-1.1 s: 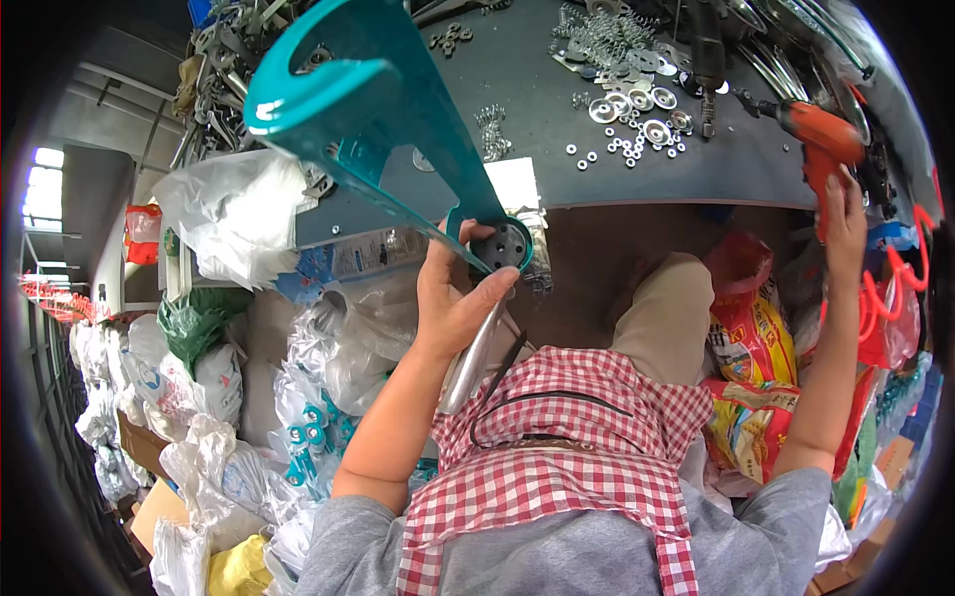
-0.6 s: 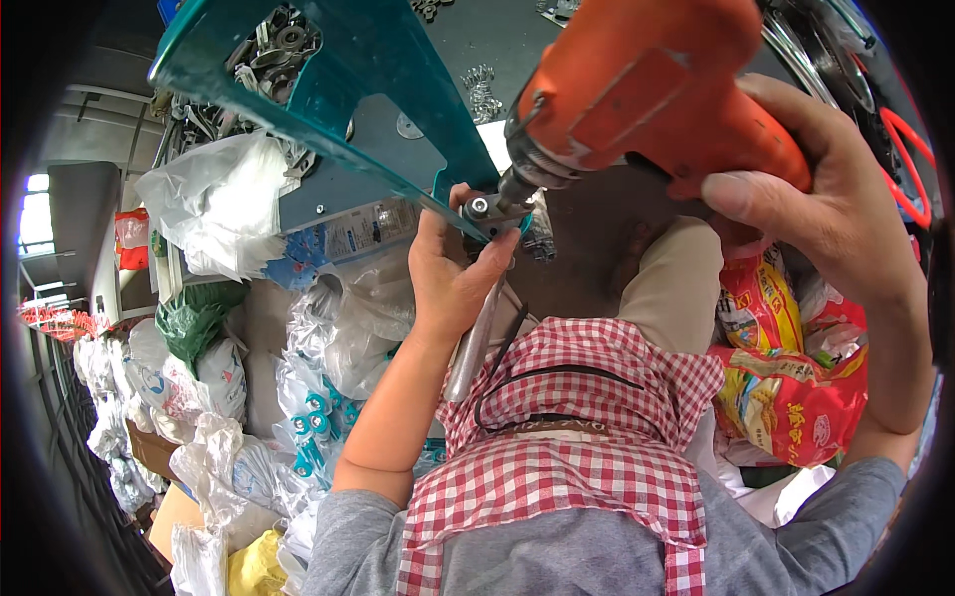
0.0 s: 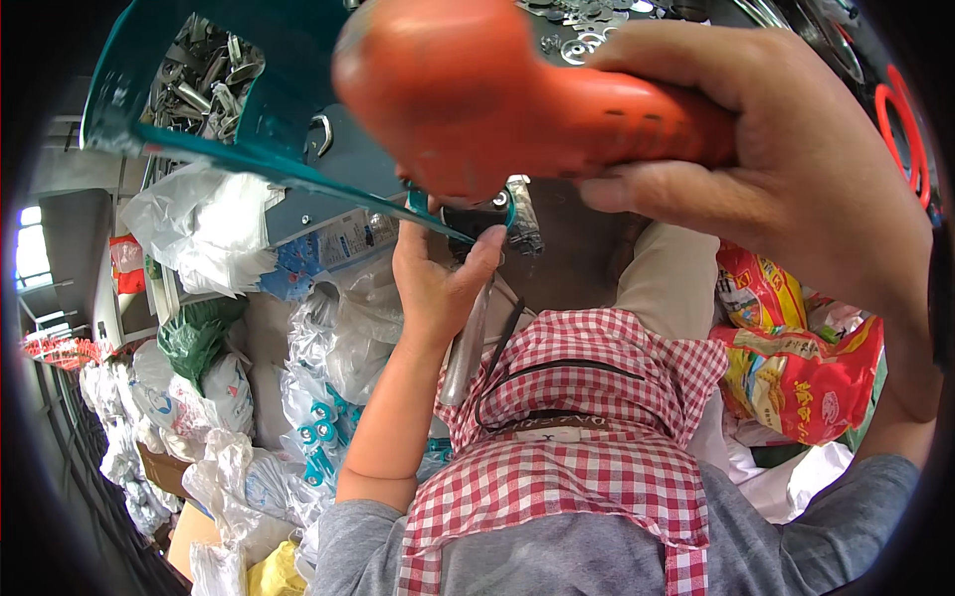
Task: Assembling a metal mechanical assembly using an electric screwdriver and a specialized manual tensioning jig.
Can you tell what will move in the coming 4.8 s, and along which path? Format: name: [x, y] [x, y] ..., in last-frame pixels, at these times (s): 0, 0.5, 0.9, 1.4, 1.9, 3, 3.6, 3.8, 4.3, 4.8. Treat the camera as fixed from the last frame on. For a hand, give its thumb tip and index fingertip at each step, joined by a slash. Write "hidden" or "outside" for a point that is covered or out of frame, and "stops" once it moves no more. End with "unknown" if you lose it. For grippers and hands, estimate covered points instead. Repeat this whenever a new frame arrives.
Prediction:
teal caulking gun: [321, 134] [343, 144] [322, 132] [306, 141] [324, 137] [360, 141] [368, 128] [371, 124] [294, 295] [162, 468]
orange pistol-grip screwdriver: [500, 104] [450, 95] [430, 112] [410, 120] [410, 116] [451, 46] [772, 74] [754, 78] [763, 84] [763, 84]
left hand: [500, 235]/[456, 191] [339, 237]/[352, 37] [382, 198]/[406, 33] [389, 195]/[381, 31] [438, 185]/[378, 35] [486, 152]/[391, 46] [463, 204]/[437, 100] [463, 190]/[439, 83] [389, 333]/[346, 150] [99, 461]/[73, 404]
right hand: [603, 183]/[593, 85] [540, 199]/[583, 141] [543, 209]/[623, 158] [536, 172]/[648, 156] [552, 212]/[631, 164] [656, 163]/[653, 145] [779, 101]/[791, 78] [756, 105]/[773, 86] [610, 257]/[610, 229] [670, 364]/[678, 339]

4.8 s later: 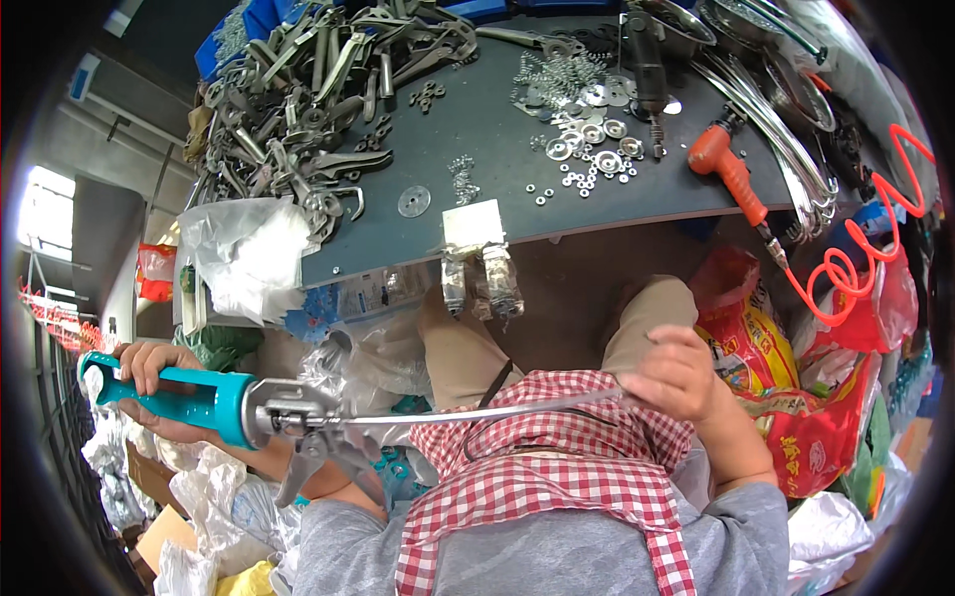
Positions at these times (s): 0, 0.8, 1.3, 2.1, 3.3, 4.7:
teal caulking gun: [209, 402] [225, 367] [351, 322] [396, 228] [407, 212] [422, 209]
black pneumatic nut driver: [651, 77] [651, 77] [651, 77] [651, 77] [651, 77] outside
round metal plunger disc: hidden hidden hidden hidden [418, 139] [400, 153]
left hand: [125, 404]/[115, 353] [157, 382]/[157, 346] [232, 315]/[276, 263] [440, 243]/[431, 201] [464, 248]/[443, 199] [461, 235]/[445, 192]
right hand: [622, 404]/[622, 380] [586, 363]/[570, 369] [533, 334]/[513, 341] [617, 171]/[616, 160] [481, 158]/[451, 135] unknown

